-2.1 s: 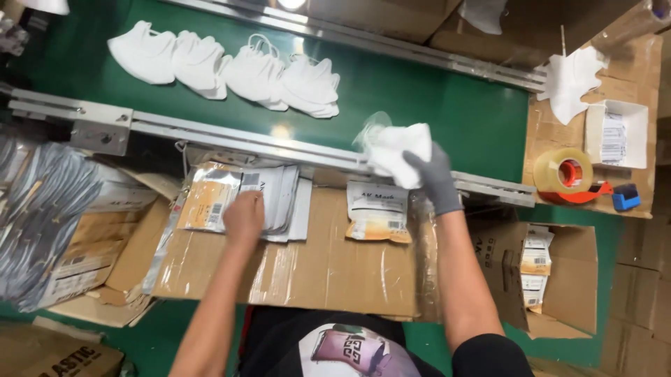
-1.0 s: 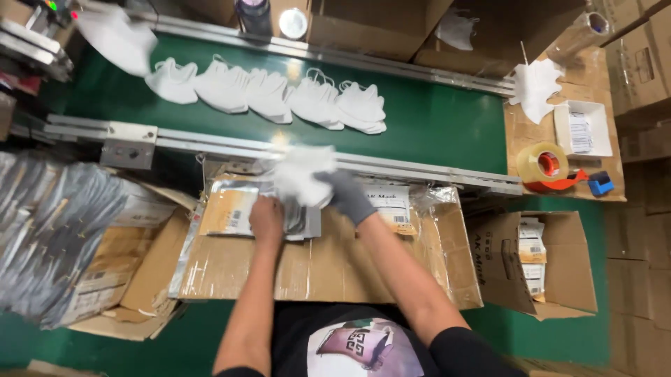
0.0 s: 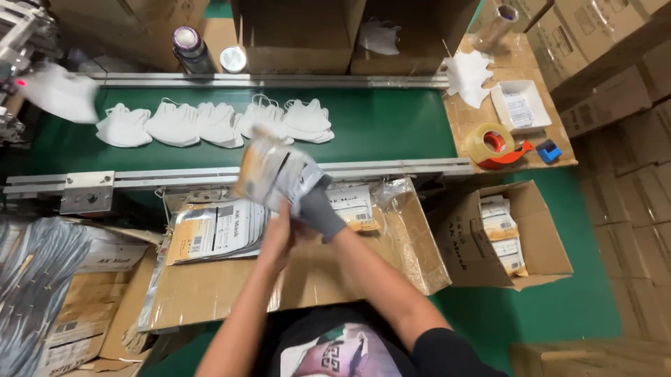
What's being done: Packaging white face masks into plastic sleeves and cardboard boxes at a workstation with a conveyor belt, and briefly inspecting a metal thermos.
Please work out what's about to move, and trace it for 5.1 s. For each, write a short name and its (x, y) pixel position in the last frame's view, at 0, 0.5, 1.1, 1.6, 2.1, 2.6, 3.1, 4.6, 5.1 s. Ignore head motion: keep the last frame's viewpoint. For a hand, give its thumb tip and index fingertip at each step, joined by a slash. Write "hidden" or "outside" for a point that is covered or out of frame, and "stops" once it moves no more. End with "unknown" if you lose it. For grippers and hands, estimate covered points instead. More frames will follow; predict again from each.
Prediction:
AK Mask plastic sleeve: (275, 175) (288, 220) (356, 252) stops
stack of white face masks: (307, 120) (307, 120) (307, 120) (350, 88) (333, 96) (322, 93) (259, 138) (241, 193) (287, 225)
AK Mask plastic sleeve: (212, 230) (212, 230) (212, 230) (212, 230) (212, 230) (212, 230) (212, 230) (207, 229) (234, 200)
left hand: (284, 205)/(295, 210) (281, 188)/(279, 185) (288, 196)/(283, 190) (271, 131)/(268, 133) (286, 130)/(283, 130) (250, 140)/(238, 138) (254, 156)/(243, 140) (254, 223)/(248, 222) (277, 182)/(276, 182)
right hand: (293, 202)/(292, 185) (294, 197)/(297, 193) (370, 164)/(381, 166) (344, 114)/(353, 114) (330, 124)/(339, 112) (312, 126)/(318, 113) (263, 155)/(259, 143) (265, 199)/(260, 198) (283, 198)/(286, 185)

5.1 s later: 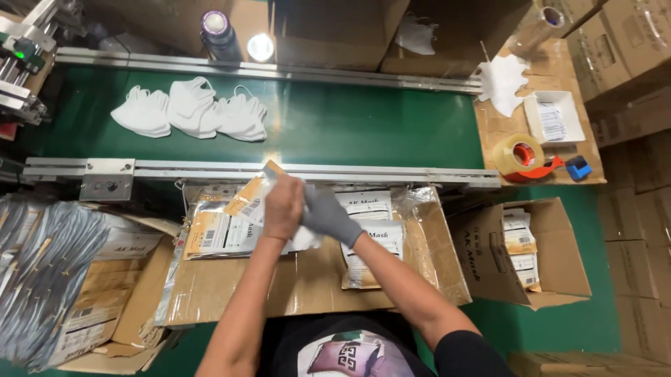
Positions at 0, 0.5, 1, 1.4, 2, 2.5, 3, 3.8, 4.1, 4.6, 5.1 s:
AK Mask plastic sleeve: (252, 204) (294, 170) (294, 218) (324, 224) (360, 217) (358, 225) stops
stack of white face masks: (241, 117) (241, 117) (241, 117) (241, 117) (241, 117) (278, 108) (310, 83) (263, 81) (267, 113) (257, 118) (328, 89)
left hand: (294, 182)/(292, 181) (302, 204)/(313, 197) (280, 184)/(280, 180) (307, 179)/(302, 185) (262, 177)/(261, 175) (259, 119)/(244, 113) (269, 113)/(251, 102) (257, 115)/(251, 112) (265, 148)/(249, 119) (264, 150)/(240, 121) (255, 220)/(249, 222)
right hand: (298, 198)/(301, 184) (306, 195)/(307, 179) (310, 194)/(317, 175) (318, 208)/(320, 207) (369, 214)/(384, 202) (288, 122)/(301, 119) (325, 104)/(326, 103) (276, 111)/(283, 96) (280, 141)/(278, 128) (277, 150)/(270, 118) (303, 142)/(307, 127)

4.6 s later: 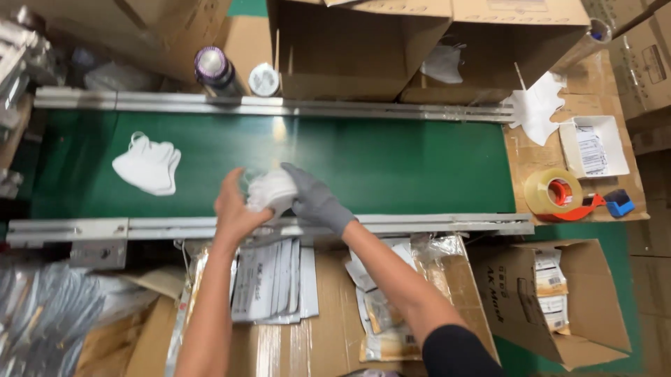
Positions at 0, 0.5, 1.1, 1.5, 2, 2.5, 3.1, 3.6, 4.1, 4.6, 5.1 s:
stack of white face masks: (270, 191) (359, 176) (272, 310) (249, 316) outside hidden hidden hidden hidden hidden hidden
AK Mask plastic sleeve: (243, 283) (236, 276) (227, 287) (223, 293) (247, 289) (287, 229) (307, 301) (301, 289) (381, 296) (376, 298) (376, 298)
single white face mask: hidden hidden hidden hidden hidden hidden (241, 174) (241, 174) (241, 174) (265, 148) (317, 207)
left hand: (277, 202)/(247, 169) (270, 273)/(262, 274) (264, 278)/(262, 272) (267, 279)/(261, 274) (285, 261)/(283, 260) (302, 277)/(312, 272) (289, 278)/(287, 273) (279, 261)/(276, 270) (315, 284)/(313, 277) (268, 145)/(254, 147) (307, 219)/(304, 217)
right hand: (291, 201)/(283, 165) (322, 195)/(326, 172) (302, 251)/(303, 229) (285, 257)/(280, 248) (293, 274)/(299, 244) (311, 246)/(318, 233) (313, 288)/(311, 279) (360, 342)/(358, 321) (399, 283)/(424, 264) (338, 199)/(339, 189) (336, 182)/(334, 178)

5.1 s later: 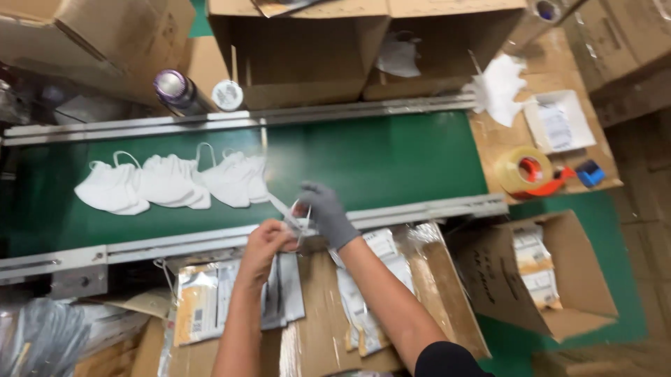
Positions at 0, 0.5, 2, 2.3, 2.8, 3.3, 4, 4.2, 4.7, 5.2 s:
single white face mask: (288, 218) (366, 294) (312, 241) (271, 163) hidden hidden hidden hidden hidden hidden
stack of white face masks: (237, 179) (237, 179) (237, 179) (237, 179) (293, 159) (283, 168) (280, 154) (201, 157) (231, 200) (246, 219)
left hand: (284, 231)/(282, 229) (346, 294)/(331, 273) (296, 241)/(295, 233) (260, 186)/(253, 189) (252, 177)/(254, 178) (209, 188)/(208, 186) (214, 174)/(201, 171) (231, 185)/(223, 178) (233, 205)/(218, 191) (249, 230)/(231, 202)
right hand: (309, 192)/(309, 189) (373, 284)/(386, 263) (334, 231)/(327, 221) (282, 167)/(307, 159) (289, 155)/(296, 146) (280, 165)/(281, 153) (276, 160)/(274, 151) (244, 163)/(240, 150) (245, 208)/(247, 181) (255, 212)/(256, 181)

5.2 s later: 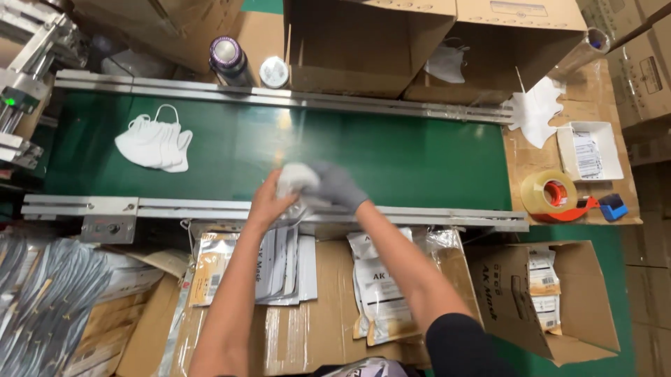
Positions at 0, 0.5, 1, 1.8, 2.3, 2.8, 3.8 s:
stack of white face masks: (297, 186) (308, 202) (313, 223) (298, 247) hidden hidden hidden
AK Mask plastic sleeve: (225, 268) (226, 272) (227, 267) (247, 282) (300, 245) (340, 335) (450, 258)
left hand: (294, 198)/(280, 169) (264, 259)/(263, 254) (269, 257)/(266, 253) (279, 232)/(277, 232) (281, 231)/(302, 223) (289, 229)/(287, 219) (332, 219)/(319, 204)
right hand: (302, 183)/(307, 153) (316, 203)/(318, 186) (324, 224)/(327, 204) (293, 246)/(306, 234) (309, 245)/(310, 222) (339, 258)/(350, 235) (415, 246)/(420, 224)

